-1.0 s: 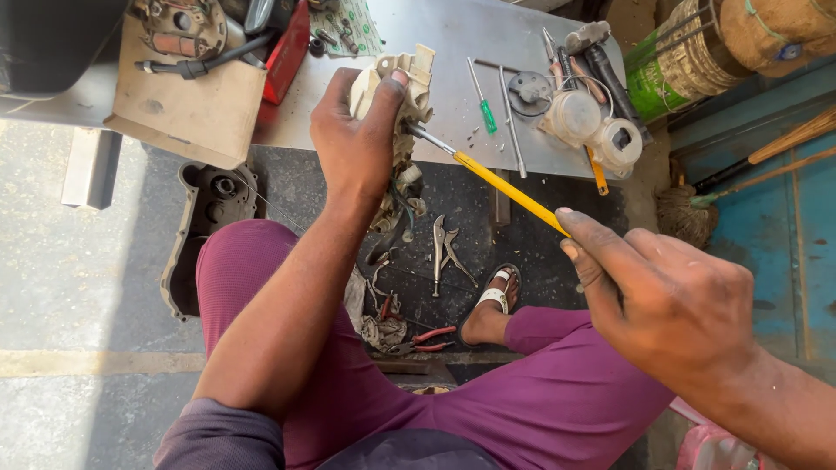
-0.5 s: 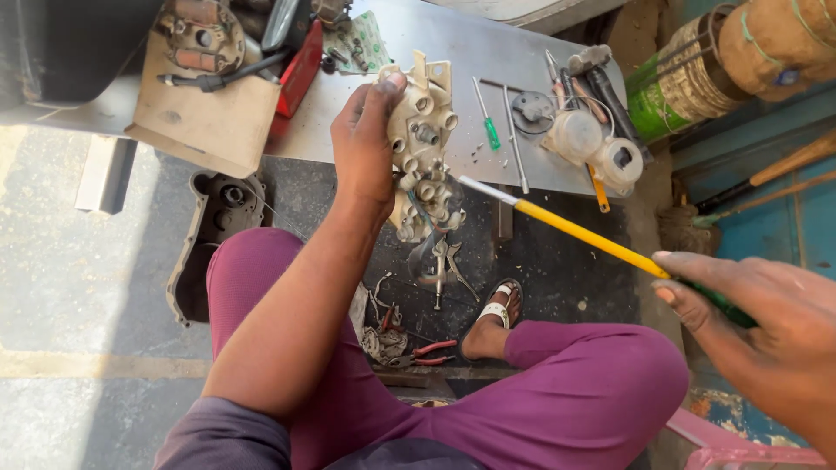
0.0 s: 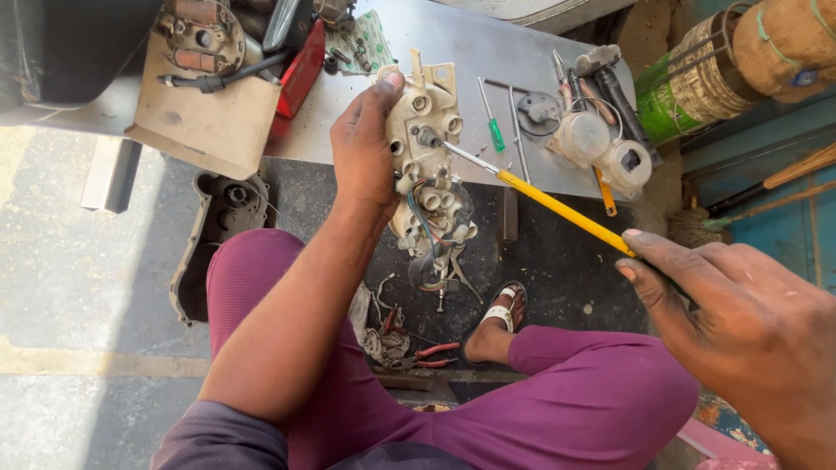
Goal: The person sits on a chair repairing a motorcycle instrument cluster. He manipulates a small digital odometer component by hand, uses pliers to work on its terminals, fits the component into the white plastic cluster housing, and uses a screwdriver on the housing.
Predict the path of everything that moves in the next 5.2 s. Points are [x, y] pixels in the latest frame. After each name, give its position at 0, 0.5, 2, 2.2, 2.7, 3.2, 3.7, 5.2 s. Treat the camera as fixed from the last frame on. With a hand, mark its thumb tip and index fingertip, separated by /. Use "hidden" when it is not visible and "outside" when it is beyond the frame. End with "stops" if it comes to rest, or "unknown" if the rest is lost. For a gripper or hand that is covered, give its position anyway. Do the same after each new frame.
long yellow screwdriver with green handle: [575, 217] [577, 211] [558, 154] [551, 172] [556, 148] [554, 163] [553, 171] [588, 172]
left hand: [386, 81]/[412, 85] [385, 78]/[411, 86] [391, 87]/[414, 99] [392, 88]/[415, 100] [388, 87]/[413, 95] [393, 87]/[412, 100] [387, 87]/[408, 104] [390, 82]/[410, 85]
right hand: [628, 280]/[639, 234] [630, 272]/[643, 230] [628, 215]/[621, 153] [637, 218]/[608, 154] [628, 182]/[645, 112] [597, 251]/[608, 141] [639, 236]/[600, 174] [647, 241]/[647, 194]

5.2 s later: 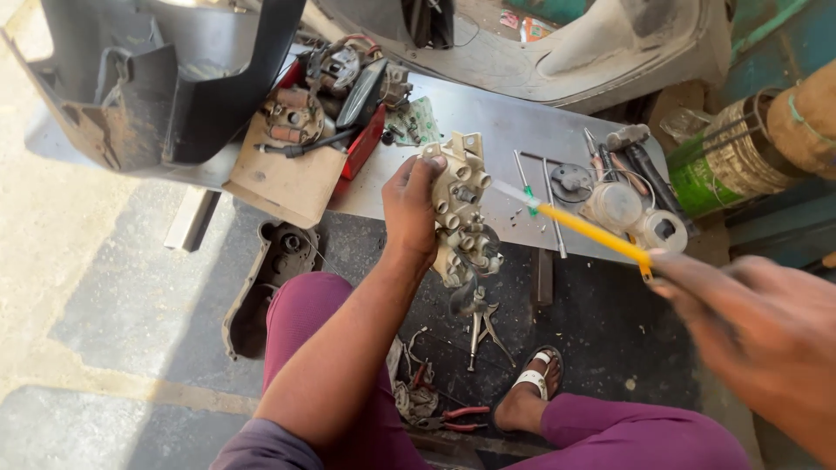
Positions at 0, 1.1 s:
long yellow screwdriver with green handle: [605, 238] [557, 252]
right hand: [662, 301]/[659, 258] [639, 319]/[602, 282]

